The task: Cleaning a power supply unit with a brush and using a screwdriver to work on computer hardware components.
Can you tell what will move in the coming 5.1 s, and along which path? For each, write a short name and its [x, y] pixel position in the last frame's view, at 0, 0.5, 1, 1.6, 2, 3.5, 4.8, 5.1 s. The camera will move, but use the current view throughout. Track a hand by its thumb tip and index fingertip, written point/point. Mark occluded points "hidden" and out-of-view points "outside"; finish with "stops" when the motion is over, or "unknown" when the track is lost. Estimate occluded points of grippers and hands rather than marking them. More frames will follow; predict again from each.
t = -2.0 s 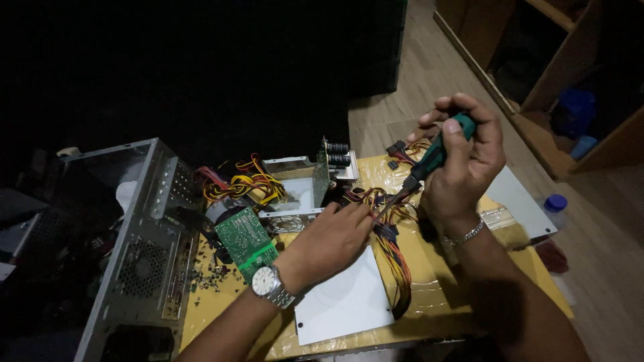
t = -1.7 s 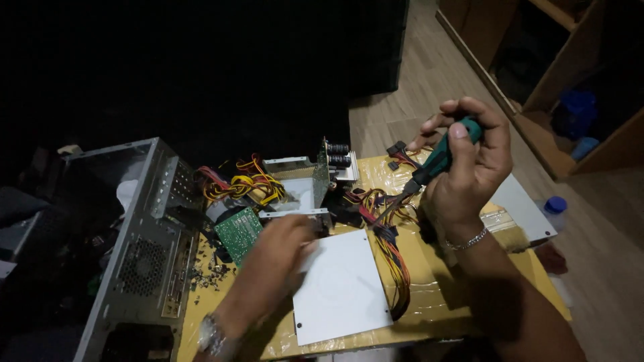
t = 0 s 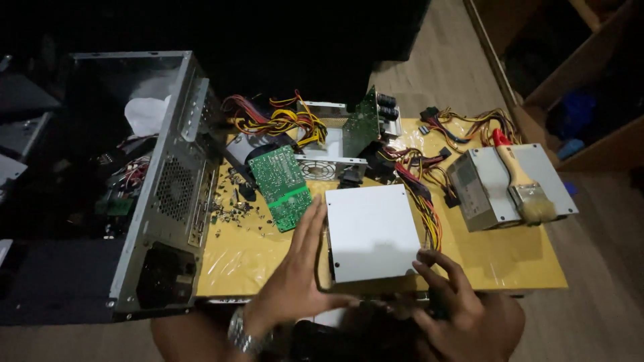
green-handled screwdriver: [415, 307] [450, 293] [488, 278] [435, 271] [451, 289] [484, 244] [492, 227] [491, 228]
plain white power supply unit: [372, 233] [376, 239] [377, 235] [377, 238] [381, 231] [382, 228] [386, 212] [388, 214]
left hand: [363, 304]/[324, 201] [375, 300]/[337, 199] [382, 309]/[383, 188] [396, 292]/[416, 185] [405, 289]/[421, 185] [378, 280]/[402, 190] [407, 255]/[390, 160] [400, 257]/[389, 161]
right hand: [430, 297]/[422, 266] [434, 299]/[430, 255] [450, 269]/[463, 237] [416, 285]/[418, 245] [423, 288]/[443, 252] [457, 263]/[459, 201] [506, 226]/[548, 206] [506, 233]/[548, 211]

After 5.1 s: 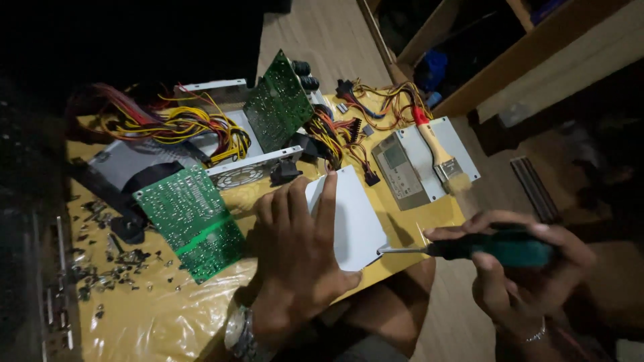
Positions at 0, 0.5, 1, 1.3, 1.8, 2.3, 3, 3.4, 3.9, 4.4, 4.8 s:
green-handled screwdriver: [468, 247] [461, 244] [455, 240] [458, 240] [449, 231] [446, 223] [452, 227] [448, 229] [449, 238] [454, 245] [457, 245]
small dark screw: [379, 251] [376, 249] [375, 248] [376, 250] [374, 248] [374, 248] [380, 253] [380, 255] [381, 261] [385, 265] [388, 263]
left hand: [355, 270]/[330, 171] [348, 252]/[322, 165] [345, 254]/[322, 166] [349, 253]/[323, 166] [349, 255]/[326, 167] [344, 258]/[329, 169] [357, 277]/[338, 174] [355, 274]/[344, 173] [358, 283]/[351, 175] [342, 277]/[360, 188] [351, 280]/[354, 189]
right hand: [482, 250]/[528, 230] [485, 245]/[534, 226] [479, 239]/[525, 224] [480, 235]/[534, 221] [485, 245]/[526, 181] [488, 228]/[507, 177] [501, 236]/[509, 181] [485, 227]/[509, 183] [475, 236]/[501, 193] [473, 241]/[505, 189] [481, 245]/[505, 198]

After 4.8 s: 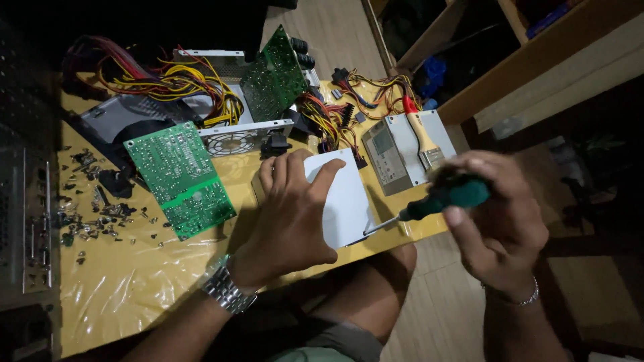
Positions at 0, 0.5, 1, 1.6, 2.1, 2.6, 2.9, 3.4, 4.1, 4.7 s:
green-handled screwdriver: [426, 208] [431, 208] [441, 203] [462, 194] [469, 200] [385, 212] [388, 212] [401, 220] [426, 236] [426, 236]
small dark screw: [365, 233] [365, 232] [369, 231] [377, 218] hidden hidden hidden hidden hidden hidden
left hand: [330, 250]/[338, 160] [326, 249]/[336, 161] [326, 247]/[334, 161] [365, 247]/[365, 190] [316, 229]/[318, 237] [135, 249]/[122, 227] [227, 260]/[214, 276] [358, 266]/[326, 282] [336, 250]/[349, 201] [212, 358]/[320, 197]
right hand: [447, 209]/[470, 164] [479, 206]/[479, 166] [483, 191]/[505, 153] [519, 184]/[530, 157] [518, 203]/[529, 192] [388, 222]/[405, 215] [388, 220]/[391, 216] [345, 187]/[366, 212] [344, 185]/[354, 123] [424, 168]/[369, 130]

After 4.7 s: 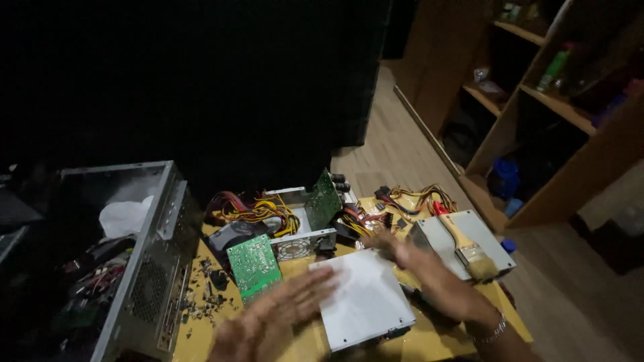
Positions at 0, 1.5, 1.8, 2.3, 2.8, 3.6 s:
left hand: [233, 316]/[314, 261] [318, 281]/[284, 225] [384, 337]/[386, 303] [356, 285]/[323, 224] [360, 296]/[346, 256] [374, 353]/[346, 257]
right hand: [404, 246]/[375, 225] [329, 330]/[316, 300] [385, 228]/[379, 207] [376, 318]/[358, 263] [356, 284]/[352, 257] [364, 273]/[368, 256]

